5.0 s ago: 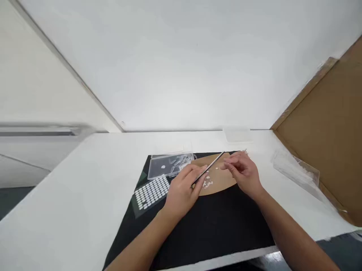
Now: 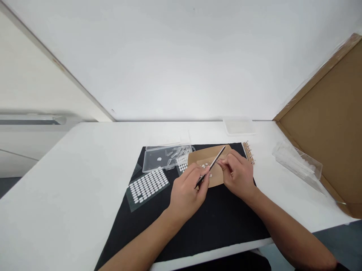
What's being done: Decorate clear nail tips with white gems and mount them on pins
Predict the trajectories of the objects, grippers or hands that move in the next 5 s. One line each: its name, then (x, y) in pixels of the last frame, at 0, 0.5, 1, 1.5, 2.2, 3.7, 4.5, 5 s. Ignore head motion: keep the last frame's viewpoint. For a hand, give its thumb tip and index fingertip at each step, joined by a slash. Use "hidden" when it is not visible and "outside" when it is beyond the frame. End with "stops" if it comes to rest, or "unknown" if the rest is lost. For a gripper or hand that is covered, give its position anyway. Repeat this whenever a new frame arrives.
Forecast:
left hand: (208, 174)/(211, 173) (208, 174)/(211, 173) (209, 174)/(212, 173) (208, 173)/(212, 174) (208, 173)/(212, 173) (208, 173)/(212, 169) (208, 171)/(212, 166) (207, 172)/(215, 165)

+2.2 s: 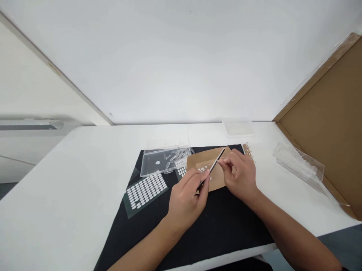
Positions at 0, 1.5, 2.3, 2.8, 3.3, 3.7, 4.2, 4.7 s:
left hand: (207, 177)/(211, 177) (207, 176)/(211, 173) (206, 175)/(211, 170) (206, 176)/(214, 169) (210, 180)/(218, 174) (209, 179)/(215, 171) (209, 178)/(214, 171) (208, 178)/(214, 168)

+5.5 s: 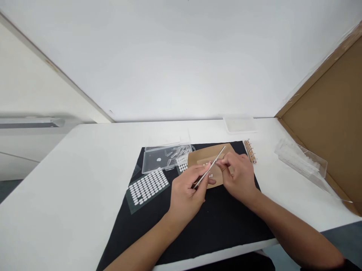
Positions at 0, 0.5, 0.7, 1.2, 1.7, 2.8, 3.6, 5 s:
black nail file: (210, 168) (209, 166) (211, 167) (210, 166) (208, 164) (185, 149) (149, 141) (155, 145)
clear nail tip: (217, 162) (215, 168) (217, 168) (214, 171) (213, 172) hidden (198, 203) (200, 203)
left hand: (209, 174)/(214, 166) (209, 173)/(206, 159) (210, 175)/(209, 164) (209, 174)/(210, 167) (209, 175)/(215, 170) (188, 160)/(191, 156) (151, 148)/(153, 147) (158, 154)/(158, 158)
right hand: (220, 162)/(223, 171) (219, 167)/(223, 175) (220, 167)/(224, 173) (219, 169)/(221, 177) (219, 170)/(218, 178) (204, 211)/(207, 214) (198, 215)/(209, 215) (201, 217)/(202, 213)

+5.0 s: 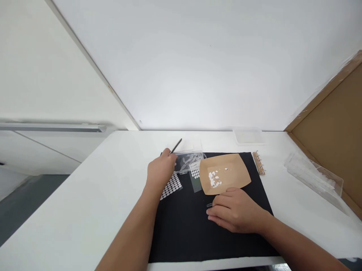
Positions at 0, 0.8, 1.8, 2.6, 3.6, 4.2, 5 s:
black nail file: (173, 151) (212, 160) (222, 169) stops
clear nail tip: hidden (220, 182) (232, 173) (230, 173) (233, 169) (229, 171) (226, 172)
left hand: (175, 158)/(174, 162) (217, 176)/(220, 179) (219, 178)/(223, 167) (219, 180)/(223, 173) (221, 182)/(225, 174) (221, 180)/(226, 175) (219, 179)/(226, 172)
right hand: (211, 217)/(212, 214) (222, 183)/(221, 175) (235, 171)/(235, 175) (233, 174)/(232, 177) (236, 170)/(236, 175) (232, 170)/(233, 177) (229, 170)/(231, 177)

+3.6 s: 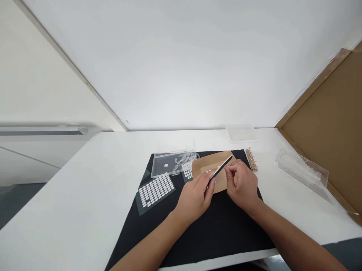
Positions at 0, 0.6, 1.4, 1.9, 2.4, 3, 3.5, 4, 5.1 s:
clear nail tip: (226, 168) (221, 170) (218, 171) (217, 172) (218, 171) (221, 164) (217, 168) stops
right hand: (228, 169)/(229, 173) (225, 169)/(226, 175) (222, 169)/(224, 176) (221, 169)/(223, 176) (221, 168)/(223, 176) (223, 166)/(225, 174) stops

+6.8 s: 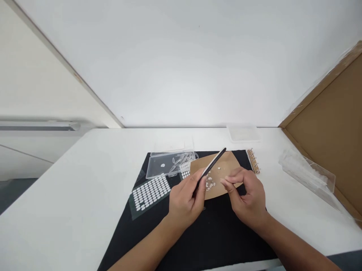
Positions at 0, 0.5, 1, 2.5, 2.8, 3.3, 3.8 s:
black nail file: (209, 168) (216, 172) (212, 171) (207, 167) (208, 168) (210, 169) (171, 144)
clear nail tip: (221, 180) (222, 186) (217, 198) (217, 189) (216, 189) (216, 191) (210, 208)
left hand: (203, 179)/(208, 171) (207, 185)/(213, 174) (206, 182)/(210, 174) (212, 188)/(214, 188) (212, 188)/(213, 188) (213, 189)/(211, 191) (179, 157)/(181, 154)
right hand: (225, 178)/(229, 183) (224, 184)/(228, 194) (222, 204)/(223, 211) (218, 188)/(222, 192) (217, 188)/(221, 191) (218, 188)/(222, 194) (215, 207)/(226, 215)

